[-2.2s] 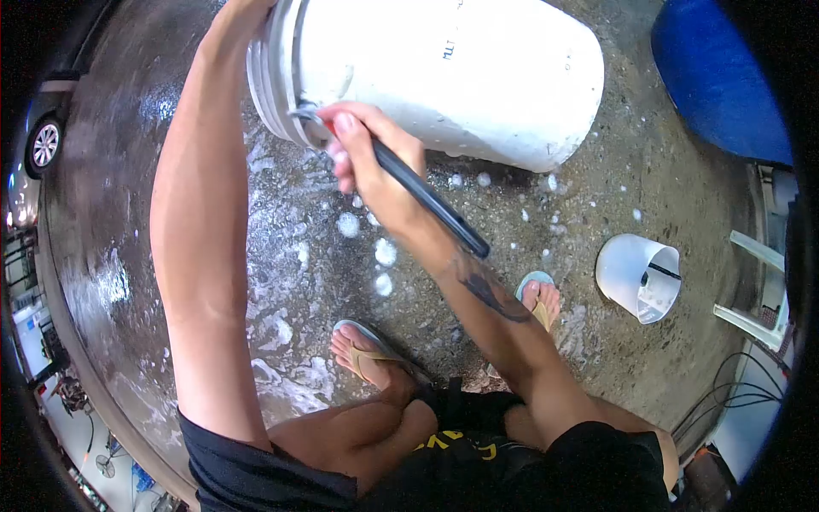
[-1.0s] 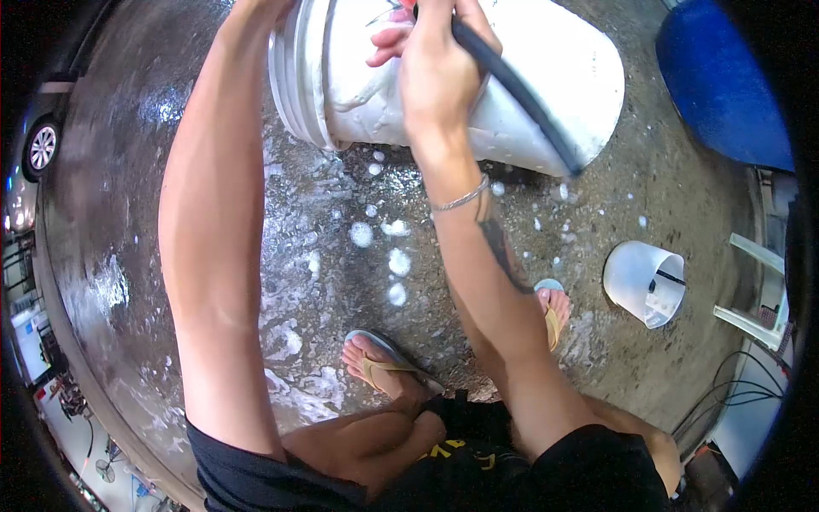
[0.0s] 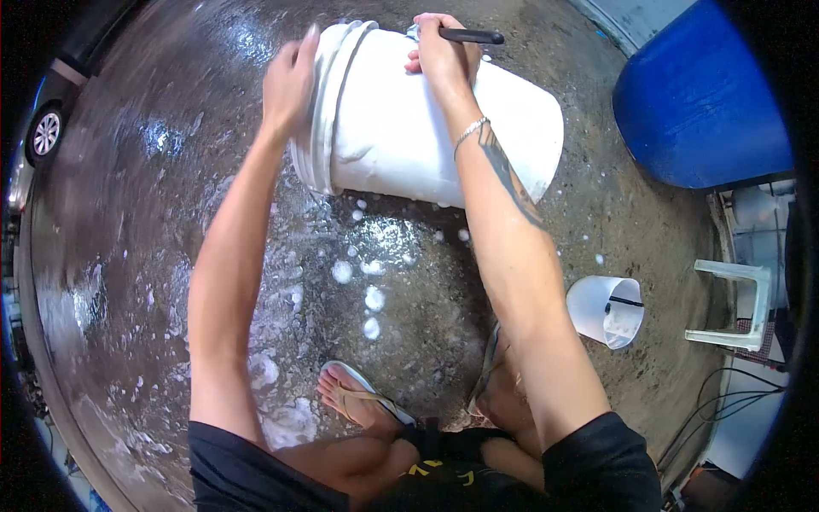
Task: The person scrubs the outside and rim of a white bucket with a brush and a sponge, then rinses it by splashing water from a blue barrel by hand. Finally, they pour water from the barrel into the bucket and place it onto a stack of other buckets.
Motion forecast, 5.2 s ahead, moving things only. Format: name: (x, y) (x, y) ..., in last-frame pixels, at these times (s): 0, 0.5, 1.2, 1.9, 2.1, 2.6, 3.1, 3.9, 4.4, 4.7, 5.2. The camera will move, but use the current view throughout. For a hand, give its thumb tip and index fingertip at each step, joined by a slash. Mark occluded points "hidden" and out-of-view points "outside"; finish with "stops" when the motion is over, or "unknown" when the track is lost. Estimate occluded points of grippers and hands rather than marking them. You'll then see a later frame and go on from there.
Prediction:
large white bucket: (422, 118) (420, 125) (416, 129) (420, 125) (418, 130) (417, 125) (421, 121) (420, 125) (419, 128) (417, 133) (413, 136)
black-handled brush with red collar: (458, 35) (424, 175) (376, 126) (408, 63) (396, 22) (392, 35) (398, 87) (413, 130) (429, 155) (435, 137) (380, 210)
left hand: (318, 39)/(317, 60) (320, 59)/(309, 83) (323, 44)/(304, 66) (321, 40)/(299, 67) (317, 43)/(300, 69) (317, 42)/(300, 70) (319, 40)/(300, 65) (318, 38)/(310, 53) (308, 44)/(311, 57) (304, 45)/(305, 55) (303, 40)/(297, 57)
right hand: (428, 15)/(415, 21) (362, 129)/(356, 148) (344, 79)/(330, 88) (369, 34)/(352, 50) (378, 12)/(359, 31) (373, 24)/(357, 36) (366, 44)/(350, 57) (376, 84)/(353, 89) (388, 102)/(364, 113) (383, 85)/(359, 96) (345, 165)/(333, 167)

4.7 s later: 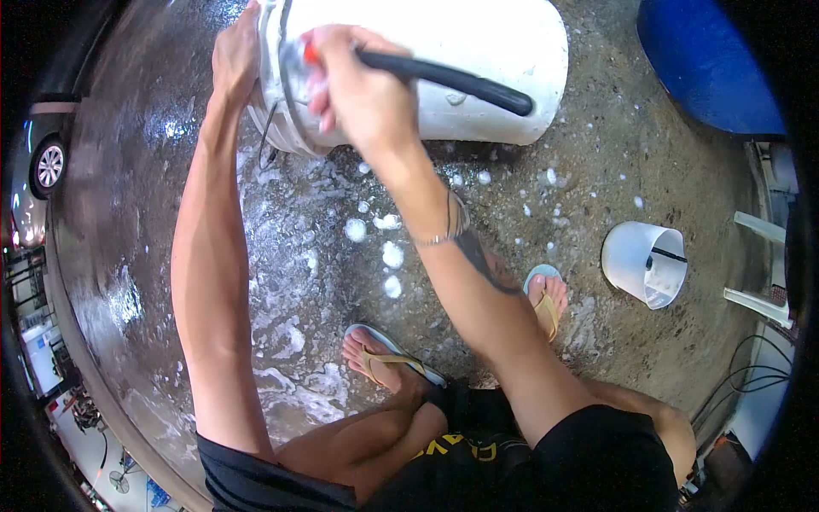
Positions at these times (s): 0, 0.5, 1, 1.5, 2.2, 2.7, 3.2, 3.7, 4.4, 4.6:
large white bucket: (409, 69) (408, 73) (409, 78) (407, 72) (409, 86) (409, 85) (409, 85) (407, 88) (388, 84) (406, 80)
black-handled brush with red collar: (412, 68) (367, 164) (407, 110) (370, 103) (388, 175) (384, 179) (363, 177) (349, 187) (697, 197) (692, 283)
left hand: (253, 6)/(264, 16) (254, 2)/(258, 20) (251, 5)/(264, 21) (255, 5)/(257, 21) (251, 3)/(269, 20) outside/(263, 7) (260, 3)/outside (253, 6)/outside (247, 3)/(241, 29) (283, 26)/(244, 20)
right hand: (327, 20)/(307, 41) (315, 121)/(306, 126) (344, 49)/(318, 61) (312, 60)/(297, 76) (339, 141)/(330, 145) (334, 143)/(329, 144) (329, 152)/(323, 158) (312, 157)/(311, 152) (647, 172)/(644, 165) (665, 276)/(664, 278)

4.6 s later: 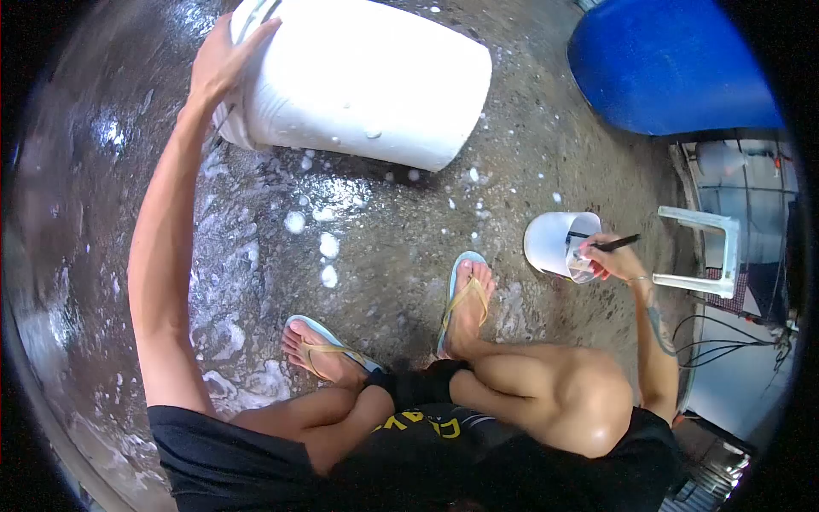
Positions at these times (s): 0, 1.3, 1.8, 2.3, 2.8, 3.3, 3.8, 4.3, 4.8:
large white bucket: (358, 82) (392, 73) (387, 75) (384, 74) (379, 72) (375, 77) (372, 69) (364, 83) (360, 95)
black-handled brush with red collar: (609, 246) (584, 220) stops
dark sponge: hidden hidden (575, 264) (596, 232) (624, 184) (399, 58) (498, 26) (387, 40) (350, 43)
left hand: (273, 23)/(236, 12) (308, 16)/(269, 32) (302, 27)/(261, 38) unknown
right hand: (584, 248)/(584, 251) (554, 304)/(546, 279) (536, 390)/(521, 364) (542, 382)/(528, 351) (621, 216)/(627, 156) (416, 74)/(394, 29) (477, 40)/(475, 3) (424, 47)/(388, 8) (392, 46)/(341, 14)

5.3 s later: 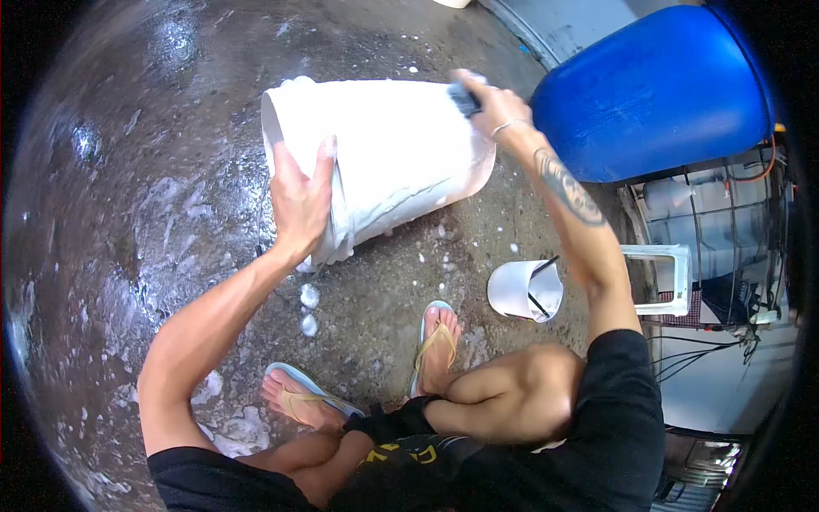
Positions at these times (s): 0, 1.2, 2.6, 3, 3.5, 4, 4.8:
large white bucket: (377, 156) (371, 130) (361, 106) (359, 103) (364, 111) stops
dark sponge: (466, 96) (458, 99) (371, 102) (392, 88) (373, 119) (428, 99) (441, 58)
left hand: (332, 141)/(307, 144) (300, 59)/(294, 77) (283, 32)/(277, 53) (291, 24)/(289, 47) (288, 29)/(283, 50) (293, 34)/(288, 59) (297, 37)/(291, 60)
right hand: (465, 110)/(445, 76) (446, 119)/(444, 82) (395, 120)/(369, 80) (402, 109)/(386, 69) (397, 134)/(372, 102) (438, 114)/(435, 71) (455, 69)/(435, 37)

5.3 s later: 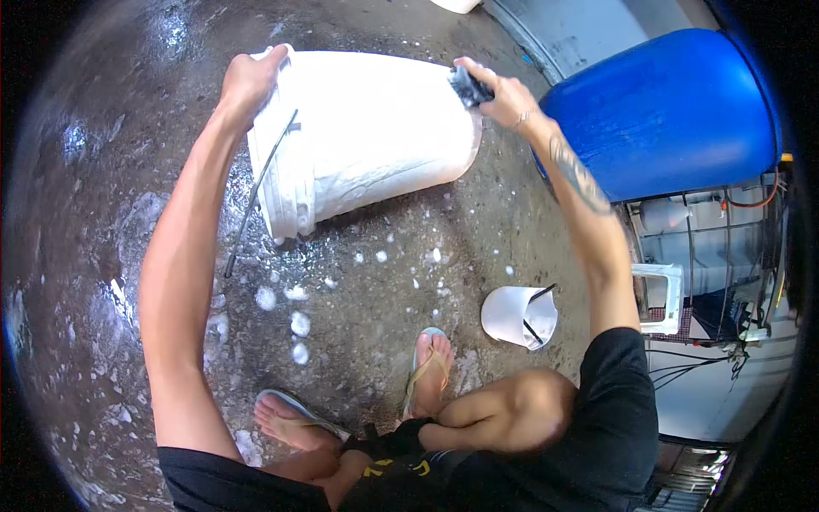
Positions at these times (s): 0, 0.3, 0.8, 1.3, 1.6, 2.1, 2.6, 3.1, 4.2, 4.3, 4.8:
large white bucket: (362, 131) (359, 132) (394, 155) (400, 147) (408, 164) (401, 166) (394, 165) (380, 151) (359, 132) (361, 127) (351, 121)
dark sponge: (470, 86) (515, 194) (546, 324) (554, 330) (561, 334) (573, 343) (470, 104) (363, 130) (431, 77) (335, 101) (419, 87)
left hand: (285, 46)/(277, 71) (282, 39)/(267, 69) (318, 278)/(300, 264) (307, 181)/(285, 160) (317, 123)/(300, 118) (331, 134)/(314, 128) (341, 159)/(304, 139) (329, 127)/(307, 115) (291, 63)/(295, 72) (287, 62)/(291, 73) (279, 49)/(287, 64)
right hand: (486, 109)/(465, 67) (532, 206)/(509, 171) (559, 340)/(547, 310) (517, 335)/(515, 328) (514, 409)/(504, 398) (565, 355)/(562, 330) (468, 122)/(476, 90) (389, 140)/(386, 99) (422, 96)/(437, 66) (351, 114)/(358, 76) (412, 105)/(423, 77)

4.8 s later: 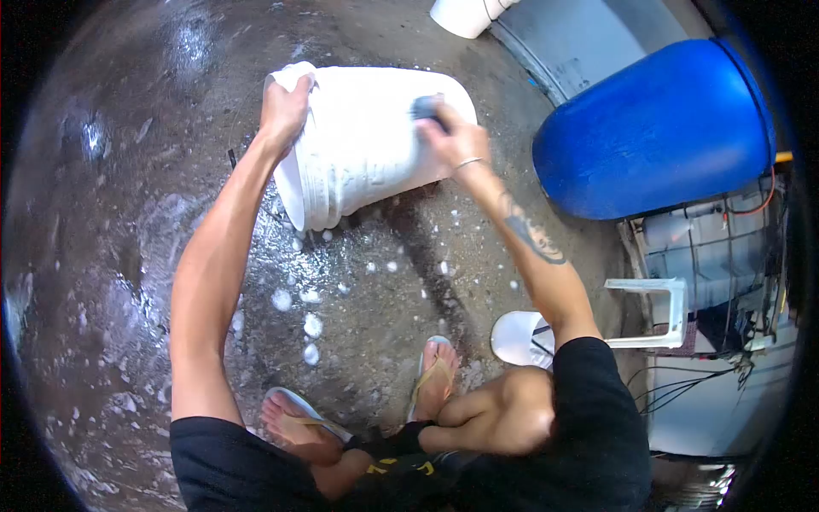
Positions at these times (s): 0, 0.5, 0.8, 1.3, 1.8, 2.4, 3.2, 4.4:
large white bucket: (369, 138) (369, 131) (370, 128) (374, 129) (367, 129) (370, 126) (363, 123) (419, 183)
dark sponge: (427, 110) (472, 115) (443, 119) (470, 94) (388, 124) (434, 122) (381, 109) hidden
left hand: (308, 72)/(313, 85) (309, 64)/(311, 78) (307, 61)/(310, 77) (310, 65)/(310, 77) (307, 63)/(307, 78) (307, 53)/(305, 72) (308, 58)/(304, 75) (328, 115)/(314, 121)
right hand: (422, 125)/(431, 101) (453, 120)/(468, 104) (430, 128)/(448, 104) (458, 98)/(473, 78) (392, 140)/(404, 104) (428, 140)/(442, 112) (394, 117)/(410, 86) (522, 376)/(516, 367)

